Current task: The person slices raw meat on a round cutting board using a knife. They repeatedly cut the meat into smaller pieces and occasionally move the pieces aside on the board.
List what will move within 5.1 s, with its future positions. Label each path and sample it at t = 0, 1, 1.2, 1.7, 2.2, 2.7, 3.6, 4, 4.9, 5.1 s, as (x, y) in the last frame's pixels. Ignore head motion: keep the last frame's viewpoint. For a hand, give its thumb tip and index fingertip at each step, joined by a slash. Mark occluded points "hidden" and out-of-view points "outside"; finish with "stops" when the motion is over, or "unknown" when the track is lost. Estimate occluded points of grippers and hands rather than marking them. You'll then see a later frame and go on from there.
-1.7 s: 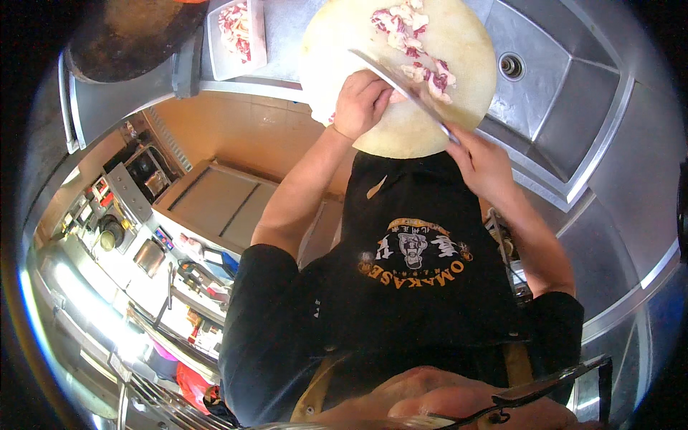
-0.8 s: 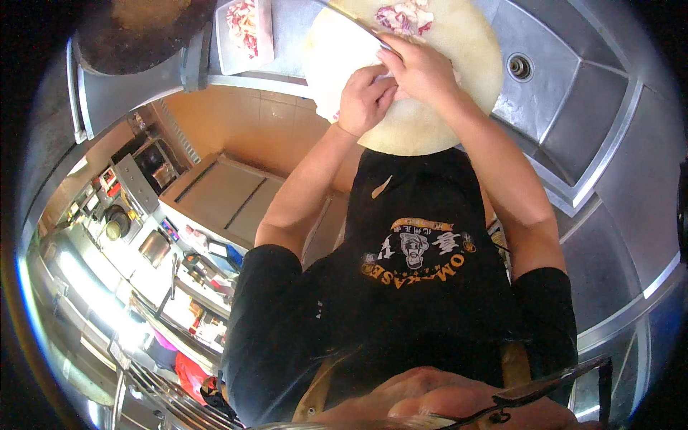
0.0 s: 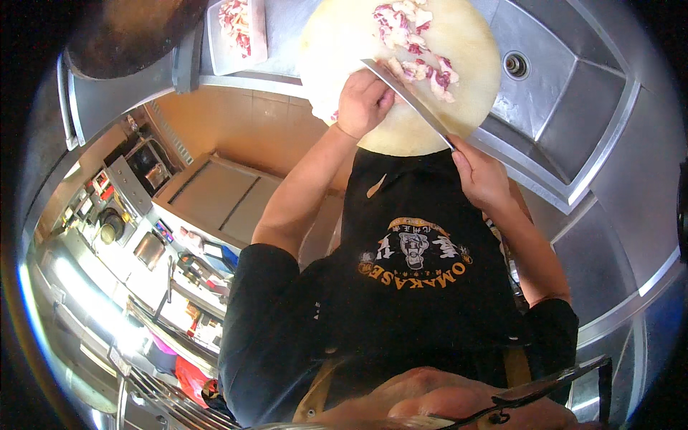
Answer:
steel cleaver: (409, 98) (360, 50) (403, 96) (379, 28) (357, 55) (337, 25) (402, 99) (361, 50) (370, 68) (344, 35)
strip of raw marbled meat: (396, 97) (391, 89) (391, 96) (391, 84) (390, 92) (397, 92) (387, 95) (387, 83) (389, 92) (386, 86)
pile of raw meat slices: (414, 45) (414, 45) (414, 45) (404, 32) (391, 43) stops
right hand: (450, 146)/(445, 130) (416, 112)/(413, 94) (444, 150)/(441, 132) (415, 72)/(411, 56) (413, 113)/(410, 95) (377, 50)/(378, 41) (440, 147)/(437, 129) (418, 100)/(414, 83) (415, 114)/(413, 97) (384, 57)/(378, 43)

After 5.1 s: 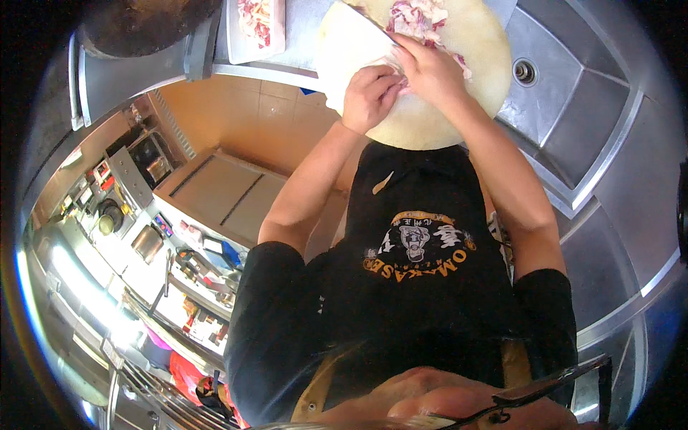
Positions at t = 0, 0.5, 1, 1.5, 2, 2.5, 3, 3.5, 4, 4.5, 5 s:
steel cleaver: (363, 32) (401, 83) (363, 49) (409, 73) (421, 89) (396, 83) (393, 77) (397, 70) (371, 65) (360, 29) (379, 71)
pile of raw meat slices: (421, 26) (421, 26) (421, 26) (421, 26) (425, 44) (416, 37) stops
right hand: (402, 56)/(396, 42) (444, 138)/(441, 118) (411, 93)/(410, 76) (457, 121)/(454, 108) (465, 150)/(463, 132) (440, 137)/(438, 118) (432, 123)/(429, 105) (448, 122)/(444, 103) (424, 122)/(422, 105) (401, 59)/(399, 45) (422, 124)/(421, 105)

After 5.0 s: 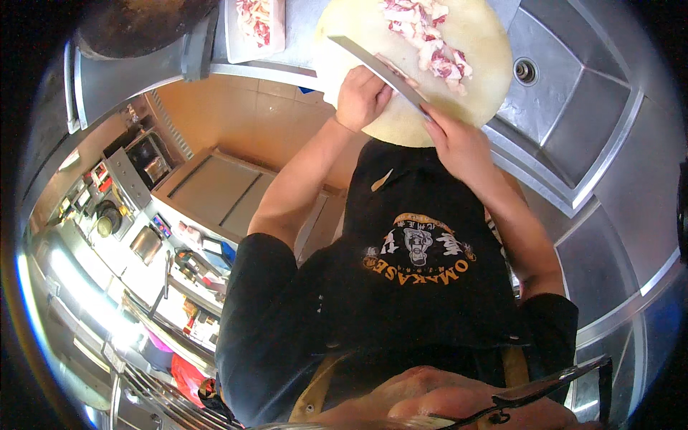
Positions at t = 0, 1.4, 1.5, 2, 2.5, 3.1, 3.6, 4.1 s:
steel cleaver: (381, 71) (357, 54) (390, 84) (374, 28) (356, 59) (345, 30) (366, 69) (339, 48)
strip of raw marbled meat: (393, 91) (389, 88) (387, 92) (388, 81) (386, 90) (383, 83) (384, 90) (379, 88)
left hand: (388, 88)/(393, 77) (382, 85)/(386, 75) (383, 85)/(385, 78) (380, 86)/(380, 77) (379, 86)/(382, 77) (376, 85)/(374, 75) (377, 88)/(378, 78) (381, 88)/(378, 80)
right hand: (425, 125)/(423, 105) (410, 110)/(407, 92) (432, 134)/(430, 116) (417, 74)/(415, 60) (409, 111)/(405, 93) (386, 53)/(383, 39) (411, 118)/(410, 101) (391, 87)/(388, 70)

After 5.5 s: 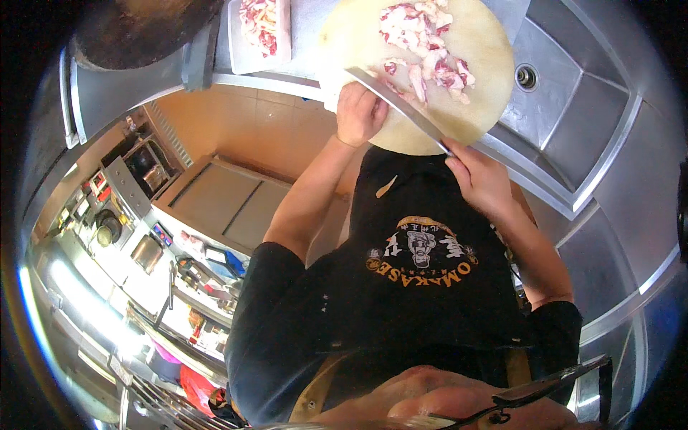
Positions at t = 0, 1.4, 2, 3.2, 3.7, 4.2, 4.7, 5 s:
steel cleaver: (398, 103) (392, 103) (331, 32) (350, 48) (371, 86) (337, 54) (432, 4) (432, 6)
left hand: (383, 102)/(383, 93) (382, 102)/(383, 92) (383, 99)/(382, 94) (382, 98)/(382, 89) (378, 100)/(379, 88) (385, 100)/(382, 95) (404, 114)/(408, 100) (419, 118)/(419, 107)
right hand: (449, 161)/(446, 139) (437, 158)/(434, 139) (387, 78)/(383, 65) (387, 63)/(384, 50) (419, 140)/(417, 120) (390, 102)/(388, 85) (483, 49)/(484, 34) (485, 44)/(480, 25)

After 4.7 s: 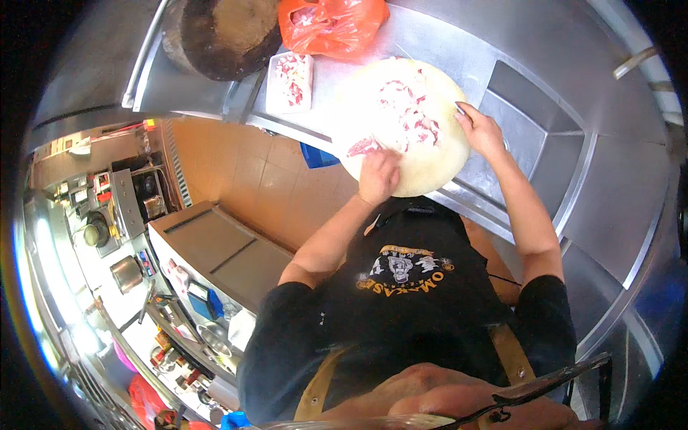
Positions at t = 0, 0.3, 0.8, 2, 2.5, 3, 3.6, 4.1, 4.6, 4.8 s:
steel cleaver: (419, 84) (420, 87) (423, 108) (417, 152) (296, 93) (348, 92) (402, 148) (425, 129) (406, 135) (378, 111)
pile of raw meat slices: (410, 113) (411, 112) (407, 125) (399, 122) (279, 58) (290, 90) stops
wedge of raw fatty meat: (362, 147) (362, 147) (362, 147) (362, 147) (362, 147) (362, 147) (369, 151) (389, 131) (400, 136) (400, 134)
left hand: (394, 169)/(398, 157) (406, 175)/(407, 165) (392, 175)/(392, 166) (411, 117)/(396, 108) (296, 52)/(279, 51) (290, 89)/(290, 87) (370, 158)/(364, 146) (378, 140)/(372, 127) (397, 138)/(398, 128) (397, 136)/(398, 127)
right hand: (453, 115)/(455, 105) (455, 113)/(453, 99) (462, 125)/(458, 112) (446, 174)/(441, 177) (354, 117)/(349, 112) (413, 140)/(410, 130) (436, 199)/(441, 183) (448, 176)/(449, 160) (448, 178)/(445, 166) (422, 152)/(419, 141)

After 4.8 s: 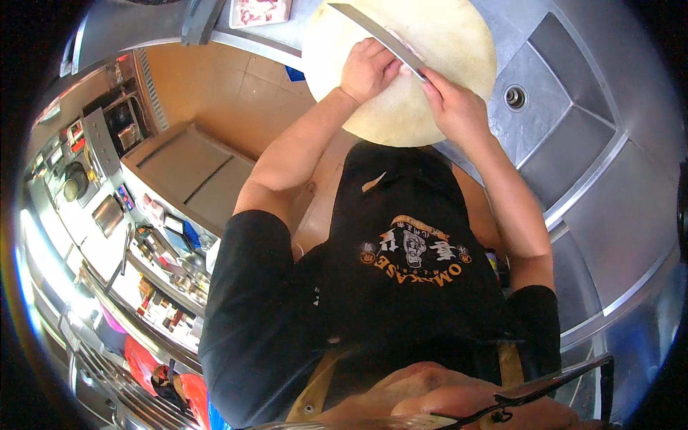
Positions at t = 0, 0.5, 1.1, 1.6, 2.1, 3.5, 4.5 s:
steel cleaver: (377, 34) (365, 19) (381, 40) (358, 9) (448, 30) (460, 13) (460, 13)
wedge of raw fatty meat: (404, 66) (406, 70) (404, 70) (406, 74) (391, 56) (425, 11) (425, 11)
left hand: (398, 65)/(402, 53) (400, 69)/(404, 59) (397, 70)/(401, 58) (399, 76)/(404, 68) (365, 85)/(365, 69) (317, 226)/(320, 222) (187, 219)/(188, 215)
right hand: (430, 93)/(427, 77) (407, 51)/(404, 41) (433, 100)/(430, 84) (399, 43)/(397, 34) (471, 96)/(470, 78) (329, 195)/(345, 192) (293, 188)/(304, 187)

